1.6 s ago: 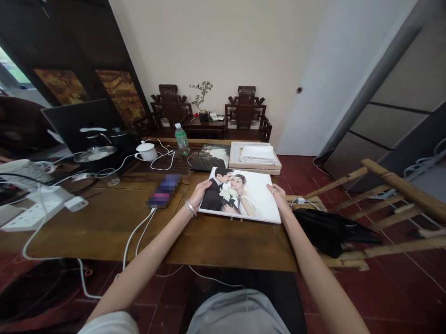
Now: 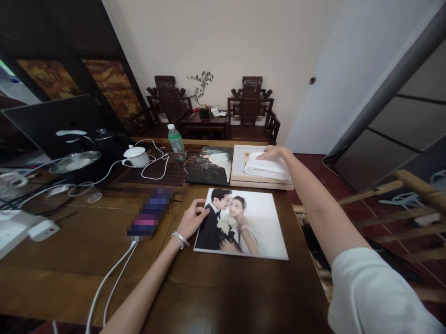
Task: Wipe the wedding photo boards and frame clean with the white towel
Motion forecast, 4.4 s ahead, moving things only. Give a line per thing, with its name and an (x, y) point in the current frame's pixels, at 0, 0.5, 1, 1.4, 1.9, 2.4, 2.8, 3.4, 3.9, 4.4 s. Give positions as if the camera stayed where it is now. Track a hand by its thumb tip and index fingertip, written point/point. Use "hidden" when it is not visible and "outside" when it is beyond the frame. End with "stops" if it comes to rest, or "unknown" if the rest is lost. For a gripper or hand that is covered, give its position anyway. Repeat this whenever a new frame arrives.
folded white towel: (266, 164) (281, 156) (264, 221) (269, 247) (320, 213) (278, 222) (279, 234) (268, 200) (276, 245) (267, 201)
left hand: (210, 209)/(207, 202) (210, 210)/(207, 205) (252, 218)/(245, 197) (257, 225)/(255, 213) (217, 206)/(214, 197) (223, 220)/(222, 207) (222, 219)/(223, 204) (219, 216)/(220, 201) stops
right hand: (260, 152)/(260, 148) (279, 145)/(284, 129) (284, 209)/(298, 198) (288, 238)/(281, 222) (318, 219)/(330, 207) (282, 248)/(274, 253) (282, 264)/(272, 268) (265, 211)/(255, 204) (275, 277)/(262, 274) (263, 211)/(255, 205)

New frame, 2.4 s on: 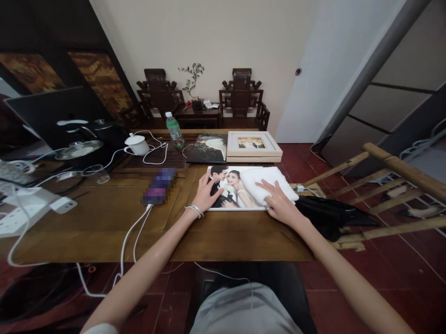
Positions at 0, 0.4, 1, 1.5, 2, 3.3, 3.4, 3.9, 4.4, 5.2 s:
folded white towel: (268, 185) (268, 193) (260, 170) (266, 200) (259, 170) (263, 194) (265, 206) (256, 171) (263, 205) (252, 185)
right hand: (272, 206)/(265, 210) (272, 215)/(264, 220) (257, 180)/(249, 176) (266, 224)/(256, 224) (256, 180)/(249, 177) (263, 217)/(254, 218) (266, 230)/(256, 231) (254, 184)/(246, 181) (264, 231)/(254, 232) (249, 204)/(240, 202)

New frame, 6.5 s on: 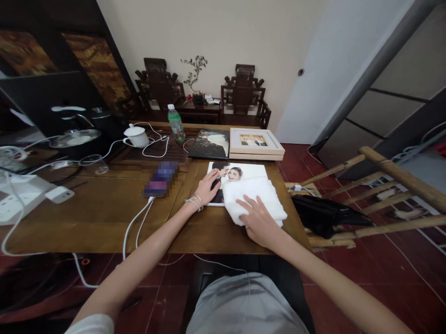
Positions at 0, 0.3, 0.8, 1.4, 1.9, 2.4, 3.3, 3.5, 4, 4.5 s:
folded white towel: (254, 199) (248, 174) (251, 196) (247, 174) (248, 200) (249, 172) (265, 181) (268, 201) (260, 170) (263, 195)
right hand: (250, 224)/(239, 222) (242, 186)/(233, 182) (248, 218)/(237, 216) (237, 188)/(229, 182) (252, 226)/(241, 228) (241, 180)/(235, 177) (264, 199)/(254, 197) (269, 225)/(257, 225) (258, 183)/(250, 178) (260, 219)/(252, 218)

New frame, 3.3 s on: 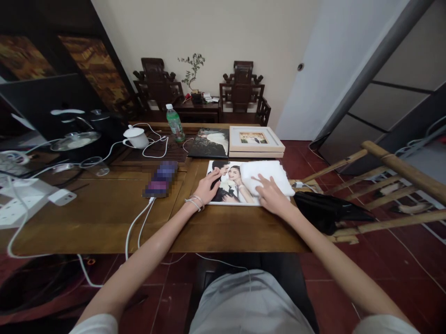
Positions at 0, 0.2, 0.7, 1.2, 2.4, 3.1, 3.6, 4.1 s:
folded white towel: (266, 178) (269, 199) (261, 167) (264, 193) (260, 186) (262, 198) (257, 168) (261, 188)
right hand: (265, 197)/(255, 195) (270, 223)/(258, 223) (258, 180)/(250, 176) (261, 216)/(253, 216) (260, 208)/(250, 209) (262, 222)/(250, 222) (254, 182)/(245, 177) (262, 211)/(251, 212)

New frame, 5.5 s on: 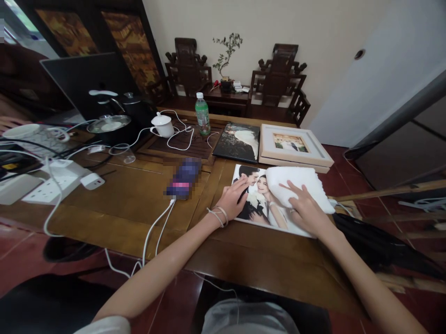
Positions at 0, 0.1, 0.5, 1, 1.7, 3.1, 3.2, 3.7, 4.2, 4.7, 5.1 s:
folded white towel: (298, 188) (299, 193) (302, 225) (299, 201) (290, 183) (290, 218) (294, 205) (264, 203) (295, 200) (270, 178) (307, 210)
left hand: (247, 194)/(254, 183) (247, 194)/(253, 184) (247, 194)/(253, 184) (247, 194)/(253, 184) (247, 194)/(252, 182) (246, 193)/(253, 182) (246, 193)/(252, 182) (236, 181)/(243, 170) (248, 195)/(253, 185) stops
right hand: (296, 209)/(288, 213) (297, 216)/(288, 220) (303, 256)/(294, 266) (293, 227)/(284, 228) (279, 201)/(269, 195) (290, 251)/(273, 244) (289, 231)/(275, 225) (256, 230)/(242, 224) (285, 217)/(277, 209) (266, 190)/(257, 188) (305, 238)/(292, 235)

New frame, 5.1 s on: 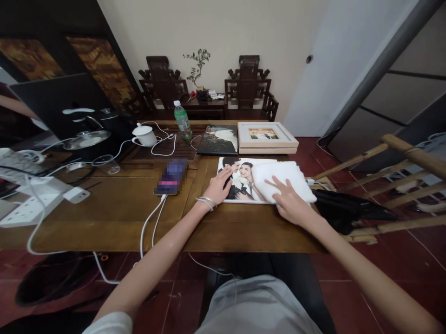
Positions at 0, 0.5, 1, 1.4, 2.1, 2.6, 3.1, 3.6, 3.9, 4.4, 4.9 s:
folded white towel: (282, 182) (275, 171) (278, 189) (276, 174) (281, 188) (267, 156) (281, 190) (272, 164) (271, 168) (277, 184) (274, 173)
right hand: (284, 204)/(274, 205) (274, 188)/(264, 185) (277, 214)/(265, 212) (274, 194)/(265, 192) (285, 212)/(272, 209) (274, 165)/(265, 161) (288, 213)/(274, 212) (274, 178)/(265, 175) (273, 185)/(262, 181) (282, 205)/(268, 203) (276, 194)/(265, 191)

